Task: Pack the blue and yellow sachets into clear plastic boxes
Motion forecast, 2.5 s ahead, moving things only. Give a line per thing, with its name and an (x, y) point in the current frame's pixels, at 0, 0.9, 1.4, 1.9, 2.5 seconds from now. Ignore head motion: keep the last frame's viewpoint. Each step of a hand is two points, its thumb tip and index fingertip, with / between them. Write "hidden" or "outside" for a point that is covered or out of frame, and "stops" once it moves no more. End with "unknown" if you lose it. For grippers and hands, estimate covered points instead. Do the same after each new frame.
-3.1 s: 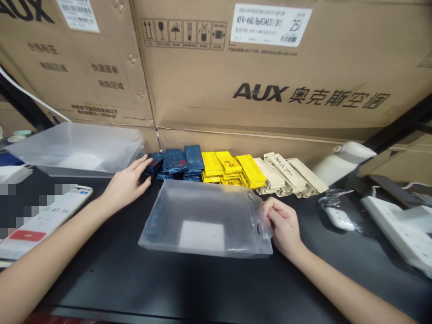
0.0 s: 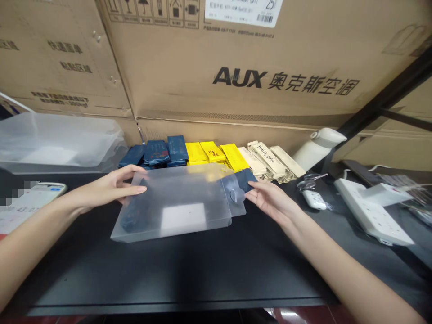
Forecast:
clear plastic box: (177, 203) (175, 212) (186, 216) (188, 219) (198, 244)
blue sachet: (239, 182) (216, 203) (208, 209) (196, 212) (180, 216)
left hand: (147, 184)/(149, 177) (148, 192)/(149, 182) (156, 195)/(158, 183) (156, 195)/(159, 182) (163, 207)/(168, 191)
right hand: (246, 182)/(243, 175) (234, 207)/(253, 217) (232, 211)/(219, 205) unknown

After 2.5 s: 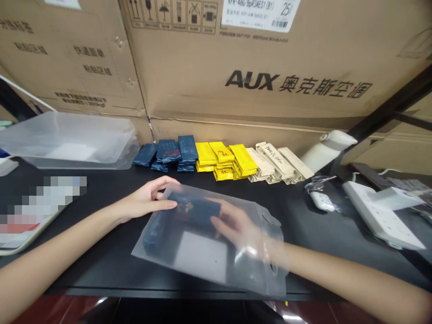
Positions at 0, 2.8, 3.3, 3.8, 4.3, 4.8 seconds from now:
clear plastic box: (208, 239) (210, 228) (211, 226) (212, 228) (216, 228) (228, 218)
blue sachet: (194, 212) (169, 204) (171, 202) (171, 203) (173, 202) (184, 185)
right hand: (210, 219)/(205, 219) (225, 230)/(215, 220) (225, 230)/(215, 220) (225, 230)/(216, 220) (234, 210)/(230, 216) (247, 206)/(246, 218)

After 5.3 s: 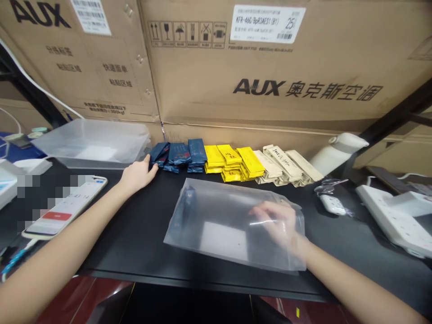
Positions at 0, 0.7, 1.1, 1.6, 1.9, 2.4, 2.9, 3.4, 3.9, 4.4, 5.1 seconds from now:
clear plastic box: (235, 225) (233, 225) (232, 225) (232, 224) (231, 224) (231, 221) (214, 217) (218, 216) (218, 207) (218, 207) (190, 210)
blue sachet: (188, 199) (189, 200) (189, 201) (190, 199) (190, 198) (188, 198) (175, 196) (180, 196) (185, 197) (172, 195) (160, 193)
blue sachet: (159, 152) (157, 154) (157, 155) (160, 153) (158, 153) (160, 152) (157, 132) (191, 163) (259, 204) (283, 162) (259, 194)
left hand: (157, 164)/(149, 156) (158, 165)/(150, 163) (158, 164)/(150, 160) (163, 167)/(158, 168) (161, 167)/(159, 165) (162, 167)/(157, 152) (163, 164)/(156, 137) (175, 210)/(187, 194) (242, 270)/(238, 245) (193, 191)/(205, 183) (163, 195)/(169, 180)
right hand: (254, 206)/(251, 219) (252, 206)/(251, 219) (251, 206)/(250, 218) (251, 205)/(250, 217) (250, 204)/(249, 216) (247, 204)/(246, 215) (250, 219)/(233, 214) (263, 201)/(268, 207) (254, 216)/(262, 174) (290, 176)/(267, 174) (257, 196)/(252, 186)

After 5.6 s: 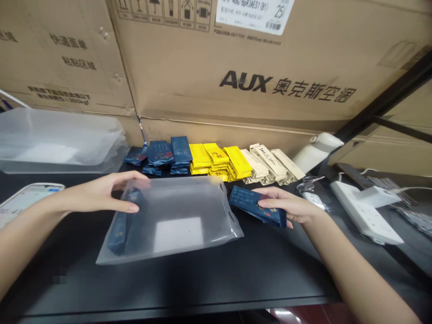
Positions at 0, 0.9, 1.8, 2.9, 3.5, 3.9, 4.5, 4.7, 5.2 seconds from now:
clear plastic box: (172, 218) (173, 220) (177, 222) (191, 223) (200, 222) (217, 236) (223, 247) (222, 252) (219, 249)
blue sachet: (132, 200) (134, 198) (138, 200) (150, 199) (158, 198) (170, 207) (172, 213) (172, 214) (167, 210)
blue sachet: (258, 206) hidden (231, 201) (211, 215) (212, 231) (220, 222) (210, 234) (185, 254) (174, 247)
left hand: (138, 204)/(148, 185) (140, 204)/(149, 185) (146, 206)/(155, 187) (156, 206)/(164, 185) (166, 204)/(168, 181) (178, 215)/(179, 195) (182, 222)/(184, 201) (183, 225)/(185, 203) (178, 219)/(182, 197)

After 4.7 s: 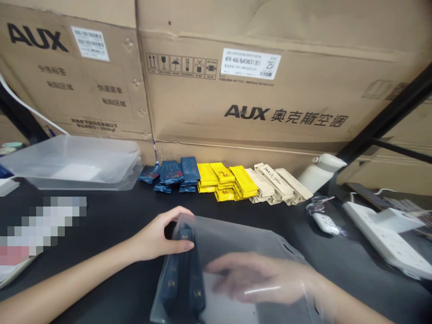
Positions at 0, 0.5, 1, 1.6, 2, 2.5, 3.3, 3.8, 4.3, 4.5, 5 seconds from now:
clear plastic box: (231, 274) (228, 271) (198, 240) (199, 242) (199, 242) (195, 239) (195, 239) (196, 238) (194, 237) stops
blue sachet: (182, 231) (178, 227) (153, 217) (153, 217) (153, 217) (153, 217) (153, 217) (152, 213) stops
blue sachet: (194, 274) (183, 267) (157, 237) stops
blue sachet: (150, 174) (150, 174) (150, 174) (149, 174) (146, 176) (132, 171) (277, 213) (285, 240) (277, 258) (273, 248) (266, 243)
left hand: (191, 244)/(194, 221) (187, 238)/(190, 215) (157, 191)/(160, 183) (147, 189)/(152, 180) (146, 190)/(148, 183) (135, 182)/(131, 159) (180, 197)/(178, 187) (166, 212)/(168, 198) stops
right hand: (241, 303)/(210, 267) (232, 288)/(208, 265) (247, 233)/(249, 238) (242, 229)/(238, 233) (241, 228)/(238, 234) (257, 215)/(257, 222) (272, 200)/(256, 195) (270, 236)/(256, 230) (260, 252)/(254, 254) (255, 244)/(257, 248) (257, 236)/(252, 241)

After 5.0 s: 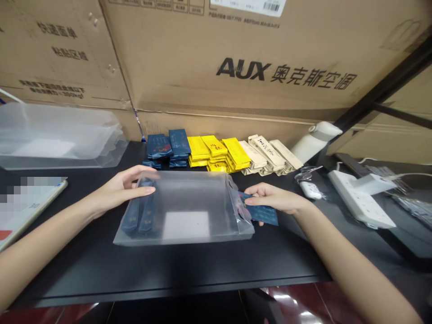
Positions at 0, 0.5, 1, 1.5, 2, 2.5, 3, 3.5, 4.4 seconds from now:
blue sachet: (255, 209) (267, 213) (260, 209) (253, 211) (244, 209) (233, 201) (230, 210) (229, 190) (220, 194)
right hand: (247, 204)/(243, 208) (257, 210)/(253, 212) (249, 205)/(249, 209) (254, 209)/(241, 206) (242, 204)/(249, 206) (235, 198)/(245, 200) (245, 203)/(241, 200) (250, 191)/(245, 186) (241, 199)/(233, 192)

